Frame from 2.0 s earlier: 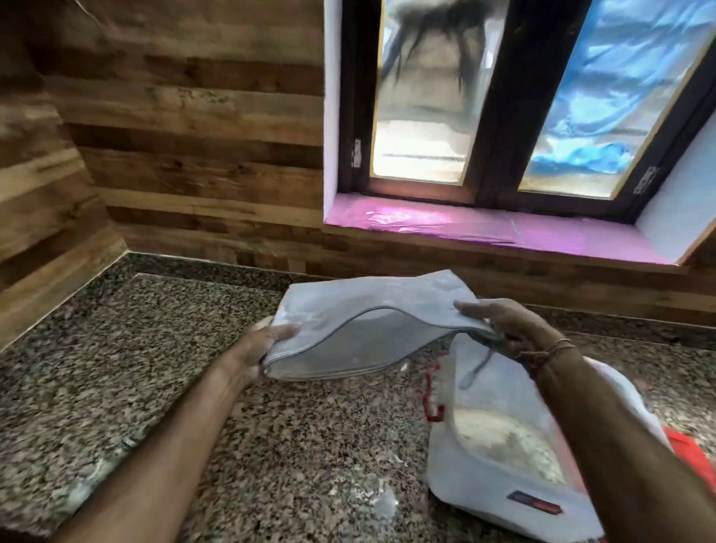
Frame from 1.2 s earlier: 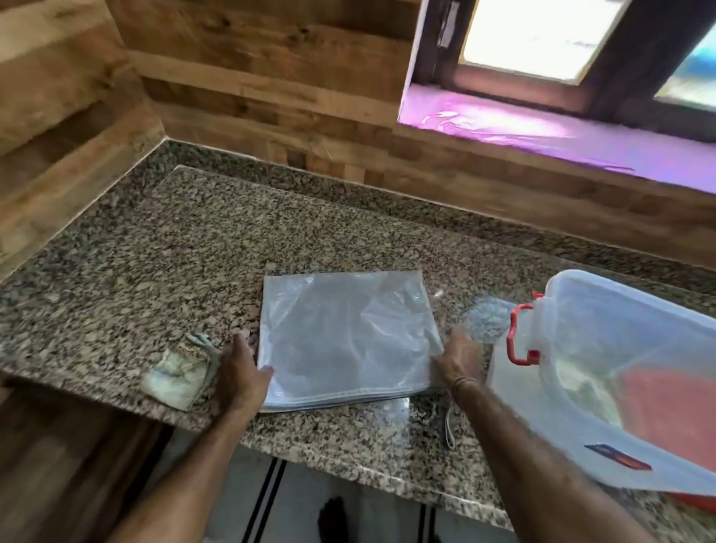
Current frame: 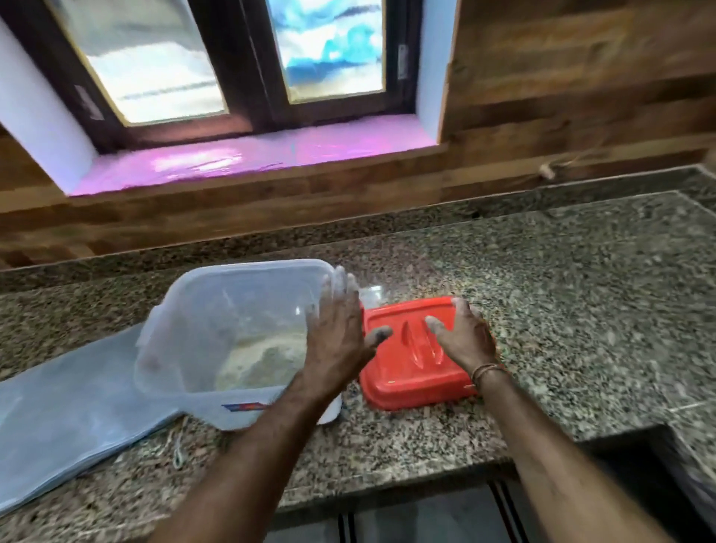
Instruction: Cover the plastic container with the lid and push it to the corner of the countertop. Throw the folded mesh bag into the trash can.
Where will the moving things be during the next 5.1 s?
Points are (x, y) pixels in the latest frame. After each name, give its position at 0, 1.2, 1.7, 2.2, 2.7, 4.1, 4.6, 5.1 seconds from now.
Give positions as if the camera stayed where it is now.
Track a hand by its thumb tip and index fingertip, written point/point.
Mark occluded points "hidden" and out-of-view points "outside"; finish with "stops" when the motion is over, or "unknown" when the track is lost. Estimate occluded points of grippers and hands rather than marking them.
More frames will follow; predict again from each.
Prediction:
translucent grey mesh bag: (73, 414) (73, 414) (73, 414) (73, 414) (73, 414) (73, 414) (102, 408) (155, 382)
clear plastic container: (241, 345) (241, 345) (241, 345) (241, 345) (241, 345) (286, 265) (283, 259) (283, 259)
red plastic lid: (420, 353) (425, 264) (280, 307) (285, 311) (277, 317) (274, 205) (253, 204) (253, 204)
left hand: (395, 323)/(348, 274) (333, 236)/(306, 224) (168, 293)/(141, 296) (170, 303)/(163, 325) (164, 323)/(131, 308) (211, 191)/(214, 217) (67, 416)/(1, 439) (82, 455)/(29, 449)
right hand: (426, 320)/(452, 307) (488, 254)/(490, 242) (297, 283)/(327, 277) (292, 289)/(344, 274) (308, 286)/(341, 269) (321, 172)/(337, 190) (158, 395)/(188, 387) (157, 388)/(166, 394)

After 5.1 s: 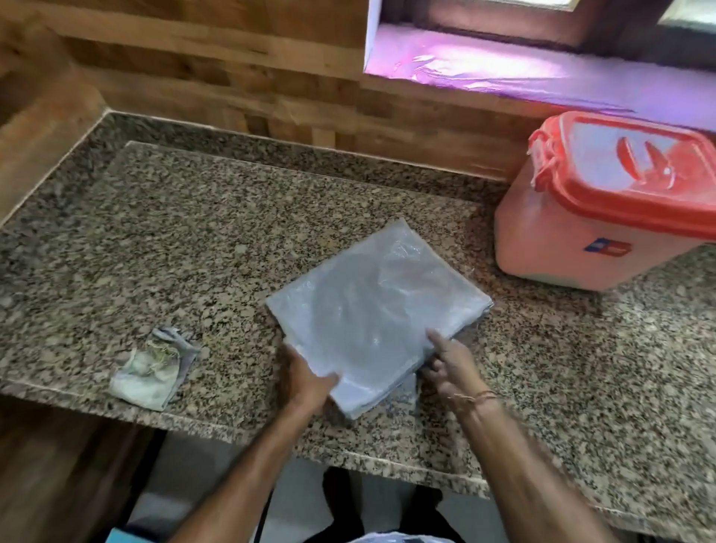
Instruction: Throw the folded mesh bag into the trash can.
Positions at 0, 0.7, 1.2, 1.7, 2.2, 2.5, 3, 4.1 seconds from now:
translucent grey mesh bag: (378, 313) (394, 338) (378, 298) (401, 356) (391, 330) (342, 347) (155, 472) outside
left hand: (339, 373)/(281, 344) (337, 305)/(329, 309) (313, 306)/(306, 327) (370, 356)/(349, 316) (357, 346)/(350, 335) (312, 398)/(304, 396) outside outside
right hand: (421, 335)/(422, 342) (459, 335)/(461, 347) (457, 307)/(454, 325) (423, 363)/(421, 361) (443, 340)/(429, 339) (419, 367)/(406, 364) outside outside

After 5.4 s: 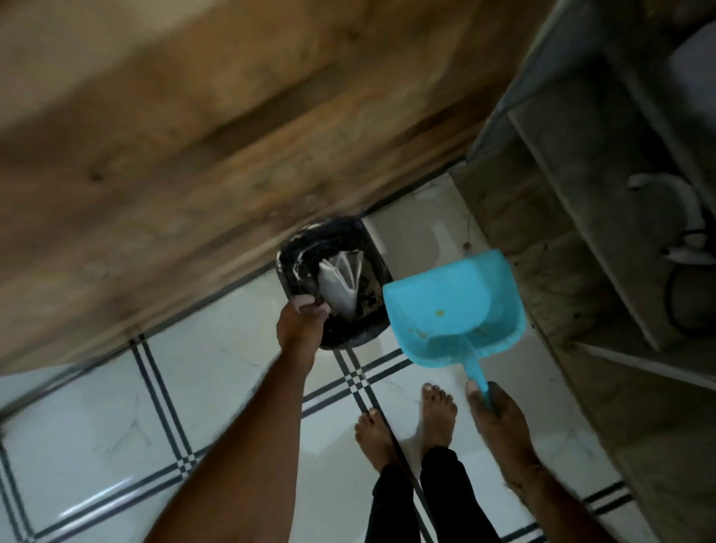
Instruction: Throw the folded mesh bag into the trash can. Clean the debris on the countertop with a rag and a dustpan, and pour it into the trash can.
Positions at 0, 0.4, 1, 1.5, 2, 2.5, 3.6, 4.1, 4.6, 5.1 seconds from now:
blue dustpan: (454, 311) (579, 403) outside outside outside outside outside outside outside outside
left hand: (328, 306)/(316, 300) (477, 379)/(439, 332) unknown
right hand: (466, 386)/(469, 401) outside outside outside outside outside outside outside outside outside

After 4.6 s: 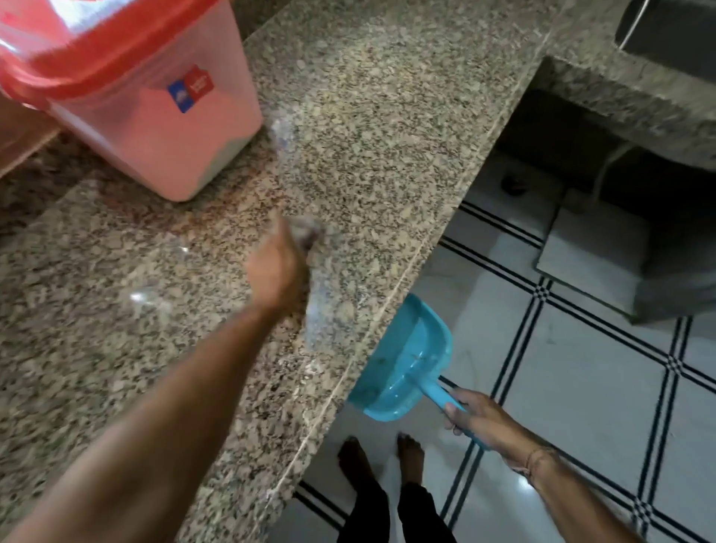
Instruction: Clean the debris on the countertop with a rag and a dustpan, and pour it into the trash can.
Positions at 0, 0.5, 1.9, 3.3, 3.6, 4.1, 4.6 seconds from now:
small stained rag: (300, 235) (381, 303) (297, 391) (317, 345) (355, 343) (372, 360) (361, 357)
blue dustpan: (403, 360) (408, 357) (385, 410) (397, 391) (401, 387) (387, 415) (387, 410)
left hand: (301, 220)/(294, 230) (384, 306)/(370, 310) (287, 395)/(276, 392) (294, 332)/(299, 352) (360, 355)/(346, 344) (351, 358)/(351, 378) (347, 362)/(332, 362)
right hand: (444, 406)/(442, 412) (448, 411)/(446, 419) (449, 425)/(445, 430) (461, 410)/(458, 412) (458, 407)/(457, 410) (437, 430)/(436, 434) (438, 426)/(441, 429)

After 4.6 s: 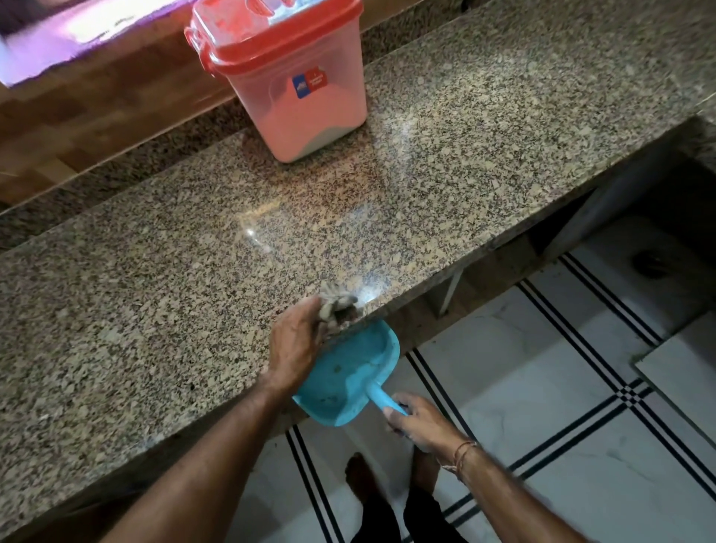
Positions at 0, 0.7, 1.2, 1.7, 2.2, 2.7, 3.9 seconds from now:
small stained rag: (336, 311) (343, 340) (330, 336) outside outside outside outside
blue dustpan: (349, 373) (360, 374) (340, 395) outside outside outside outside
left hand: (325, 311)/(321, 310) (326, 357)/(330, 348) (321, 341)/(323, 342) outside outside outside outside
right hand: (383, 409)/(385, 413) (383, 407)/(382, 408) (374, 432)/(374, 441) outside outside outside outside

